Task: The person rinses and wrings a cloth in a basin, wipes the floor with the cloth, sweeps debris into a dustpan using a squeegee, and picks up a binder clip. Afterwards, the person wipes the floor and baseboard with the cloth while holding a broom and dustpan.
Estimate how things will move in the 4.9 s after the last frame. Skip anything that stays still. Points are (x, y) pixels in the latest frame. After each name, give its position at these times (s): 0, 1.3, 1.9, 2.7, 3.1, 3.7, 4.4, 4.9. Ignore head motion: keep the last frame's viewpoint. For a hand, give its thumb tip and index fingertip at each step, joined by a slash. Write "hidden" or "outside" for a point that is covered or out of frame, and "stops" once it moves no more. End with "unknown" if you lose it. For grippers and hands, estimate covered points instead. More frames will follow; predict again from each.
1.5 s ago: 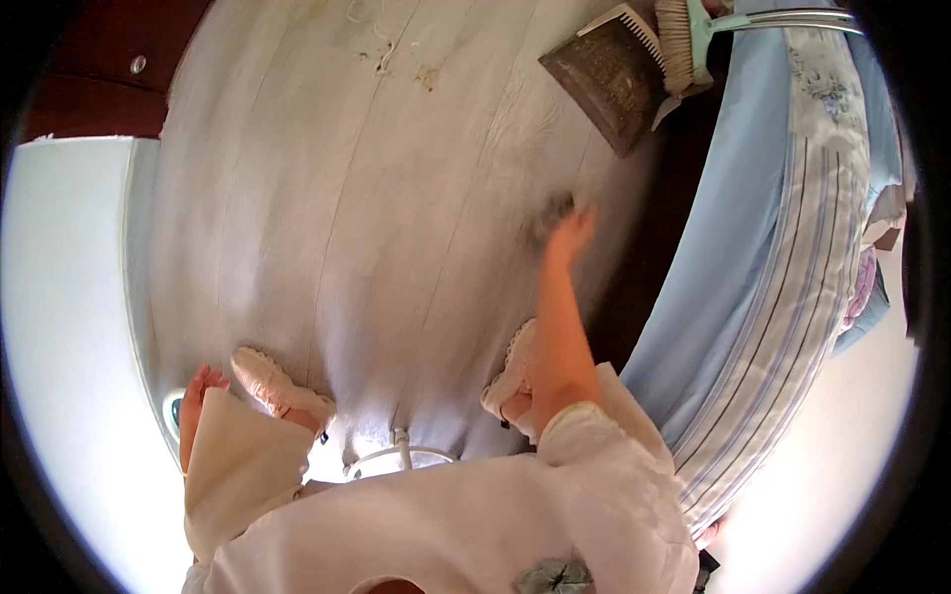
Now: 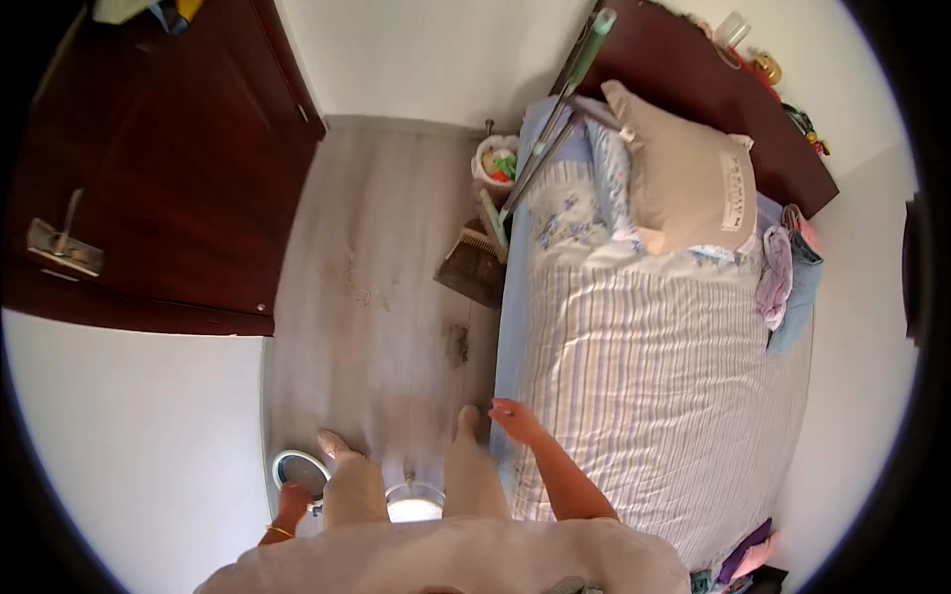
green-handled broom: (541, 141) (524, 175) (474, 161) (443, 150) (464, 232) (465, 255) (383, 220) (399, 279)
brown long-handled dustpan: (474, 266) (474, 266) (295, 211) (173, 314) (201, 343) (227, 352) (224, 366) (208, 364)
left hand: (312, 499)/(311, 496) (510, 216)/(501, 204) (489, 147)/(472, 163) (174, 442)/(189, 428) (205, 452)/(211, 444) (182, 458)/(162, 421) (206, 454)/(194, 459) (184, 441)/(173, 437)
right hand: (489, 411)/(494, 402) (533, 98)/(542, 103) (378, 45)/(390, 53) (279, 82)/(301, 85) (402, 212)/(401, 206) (406, 214)/(406, 234) (337, 241)/(341, 240) (354, 292)/(358, 287)

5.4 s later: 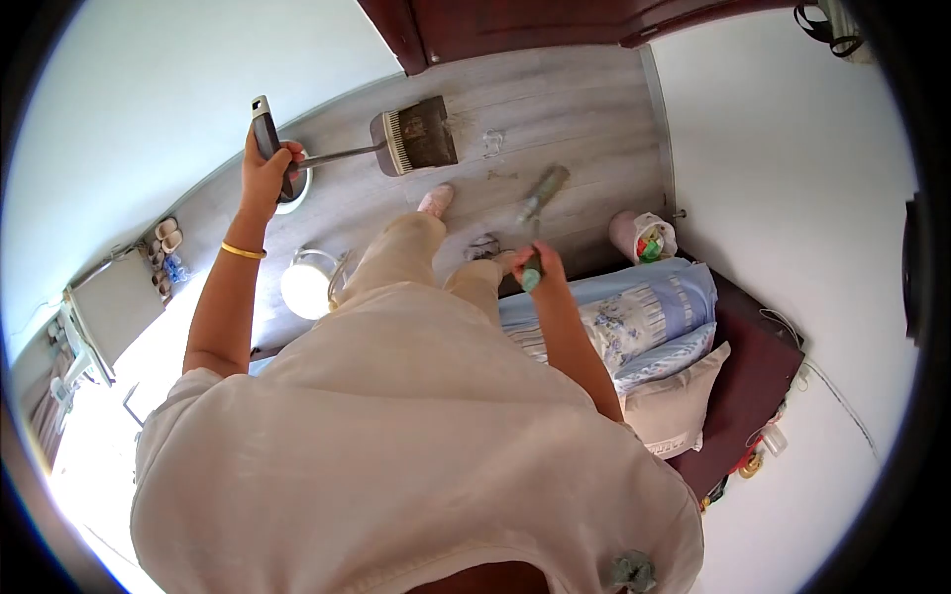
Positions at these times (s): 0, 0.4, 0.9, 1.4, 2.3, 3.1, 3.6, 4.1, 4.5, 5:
green-handled broom: (535, 230) (508, 192) (518, 197) (496, 197) (534, 138) (529, 191) (483, 222) (586, 323) (579, 354) (554, 304)
brown long-handled dustpan: (413, 137) (410, 136) (403, 138) (398, 139) (383, 142) (393, 140) (413, 157) (457, 259) (523, 341) (547, 327)
left hand: (286, 151)/(272, 120) (286, 143)/(272, 113) (287, 143)/(270, 111) (288, 146)/(268, 113) (257, 184)/(242, 164) (265, 160)/(251, 142) (275, 170)/(260, 144) (276, 272)/(248, 221) (386, 344)/(345, 275) (420, 325)/(360, 241)
right hand: (536, 239)/(532, 247) (515, 218)/(508, 232) (512, 223)/(513, 226) (521, 255)/(516, 246) (534, 184)/(534, 180) (531, 247)/(541, 230) (509, 278)/(503, 263) (568, 337)/(562, 345) (571, 385)/(569, 382) (525, 349)/(528, 331)

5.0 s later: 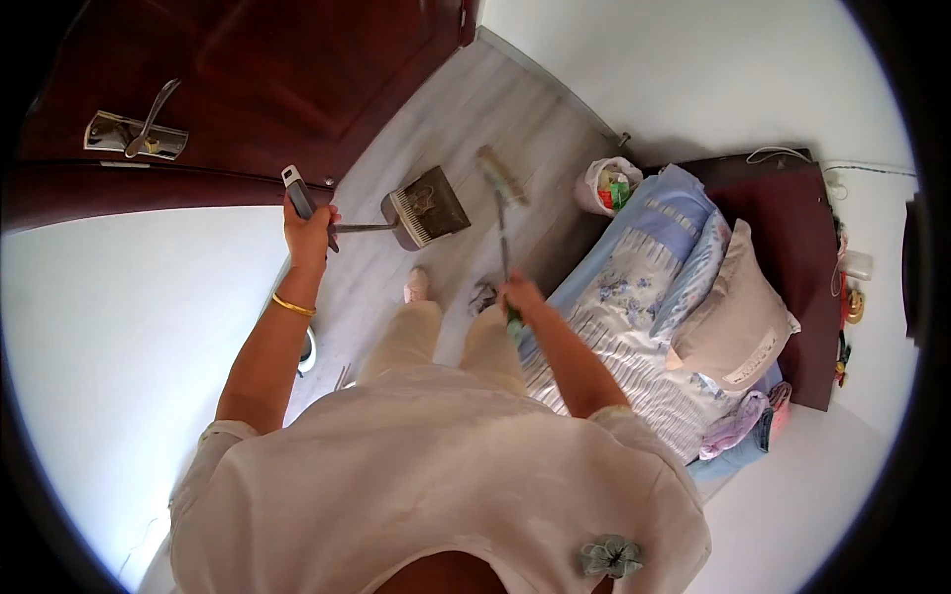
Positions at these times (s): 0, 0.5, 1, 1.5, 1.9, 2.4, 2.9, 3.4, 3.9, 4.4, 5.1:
green-handled broom: (504, 242) (547, 190) (586, 163) (634, 203) (616, 227) (605, 212) (640, 189) (580, 202) (554, 184) (574, 180) (580, 286)
brown long-handled dustpan: (425, 209) (428, 196) (536, 118) (557, 72) (526, 65) (527, 68) (529, 70) (533, 68) (521, 63) (513, 55) (724, 47)
small lined trash bin: (609, 186) (609, 186) (609, 186) (609, 186) (609, 186) (586, 145) (555, 133) stops
left hand: (326, 209)/(297, 187) (324, 206)/(298, 185) (402, 85)/(367, 65) (457, 8)/outside (446, 6)/outside (447, 8)/outside (433, 11)/outside (434, 9)/outside (438, 5)/outside (438, 12)/(432, 4) outside
right hand: (499, 287)/(501, 277) (556, 239)/(556, 232) (609, 207)/(599, 198) (642, 237)/(642, 243) (611, 240)/(612, 245) (590, 251)/(595, 249) (626, 207)/(624, 212) (572, 232)/(571, 238) (542, 208)/(546, 206) (581, 239)/(584, 234) (578, 336)/(576, 332)

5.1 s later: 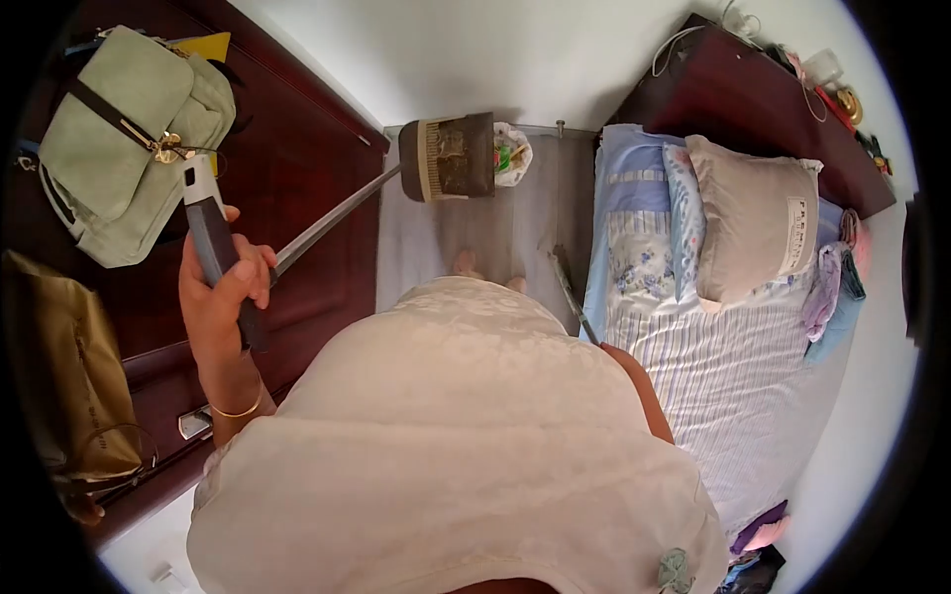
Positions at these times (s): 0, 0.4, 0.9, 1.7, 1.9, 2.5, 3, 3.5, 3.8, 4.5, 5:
green-handled broom: (576, 307) (581, 312) (584, 310) (601, 307) (607, 284) (588, 234) (580, 222) (591, 280) (544, 258) (488, 279) (465, 255)
brown long-handled dustpan: (446, 157) (520, 138) (533, 139) (529, 122) (531, 121) (509, 127) (509, 145) (502, 141) (476, 144) (370, 148) (348, 148)
left hand: (247, 260)/(236, 208) (419, 292)/(417, 246) (460, 321)/(467, 287) (446, 290)/(464, 260) (444, 302)/(460, 274) (439, 309)/(456, 288) (433, 294)/(453, 270) (429, 284)/(453, 255) (412, 282)/(437, 255) (346, 280)/(365, 252) (336, 275)/(351, 241)
right hand: (593, 353)/(598, 343) (592, 373)/(598, 358) (599, 376)/(603, 361) (608, 378)/(617, 353) (607, 372)/(620, 343) (595, 322)/(606, 290) (580, 322)/(592, 289) (600, 394)/(613, 358) (549, 371)/(563, 334) (480, 392)/(499, 357) (460, 356)/(471, 324)

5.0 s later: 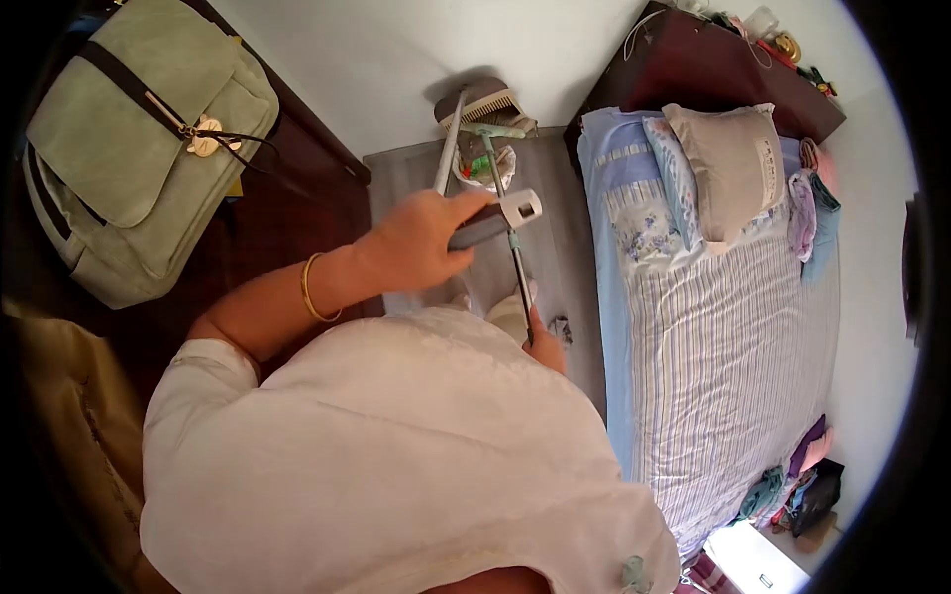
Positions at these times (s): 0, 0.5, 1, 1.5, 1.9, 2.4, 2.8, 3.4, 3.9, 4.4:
green-handled broom: (514, 244) (535, 294) (534, 276) (536, 260) (541, 263) (565, 304) (579, 254) (527, 264) (505, 257) (504, 258)
brown long-handled dustpan: (478, 108) (472, 123) (490, 136) (487, 121) (486, 119) (501, 123) (504, 133) (442, 230) (428, 236) (408, 239)
left hand: (469, 246)/(488, 203) (454, 236)/(474, 198) (451, 252)/(472, 215) (443, 248)/(465, 204) (450, 239)/(467, 195) (420, 197)/(415, 150) (295, 207)/(279, 166) (351, 225)/(337, 218) (350, 235)/(341, 233) (344, 258)/(335, 257)
right hand: (533, 343)/(536, 308) (560, 391)/(558, 363) (552, 367)/(555, 336) (554, 359)/(559, 326) (562, 373)/(567, 339) (576, 407)/(586, 376) (576, 287)/(576, 279) (534, 305)/(540, 291) (514, 293)/(520, 278) (527, 303)/(530, 290)

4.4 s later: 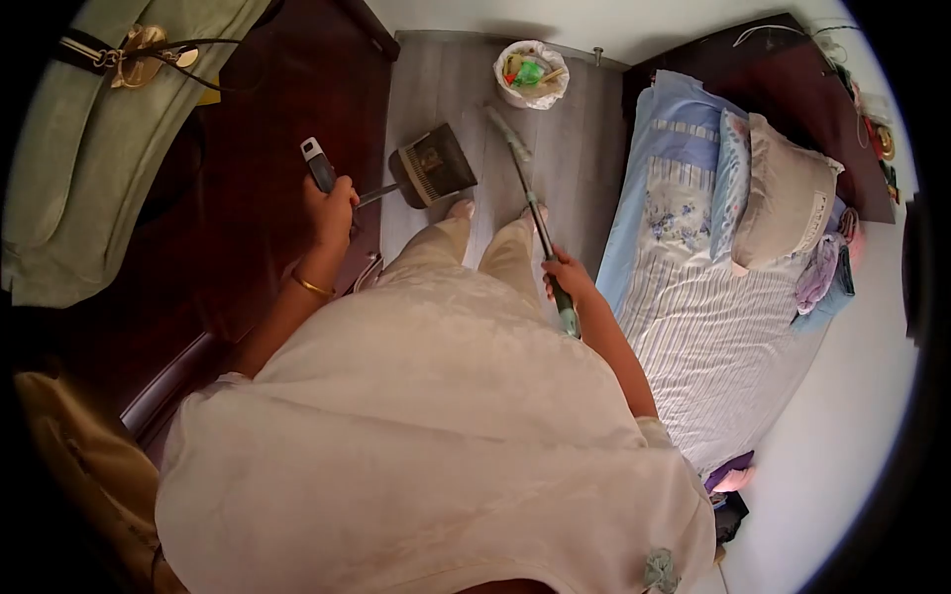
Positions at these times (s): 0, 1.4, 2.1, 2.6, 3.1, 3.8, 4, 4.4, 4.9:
green-handled broom: (533, 205) (582, 302) (577, 322) (578, 330) (586, 338) (636, 483) (579, 466) (572, 446) (605, 361)
brown long-handled dustpan: (431, 166) (506, 264) (658, 195) (668, 230) (654, 297) (505, 338) (528, 327) (532, 325) (521, 289)
left hand: (345, 177)/(335, 172) (346, 217)/(330, 202) (541, 356)/(554, 341) (551, 361)/(566, 347) (568, 367)/(573, 347) (540, 190)/(530, 199) (537, 190)/(528, 191) (592, 214)/(595, 181) (597, 235)/(613, 176)
right hand: (543, 266)/(549, 248) (579, 361)/(584, 344) (560, 374)/(568, 358) (563, 379)/(571, 362) (570, 387)/(576, 367) (656, 499)/(648, 462) (595, 473)/(598, 442) (605, 434)/(597, 407) (611, 365)/(614, 325)

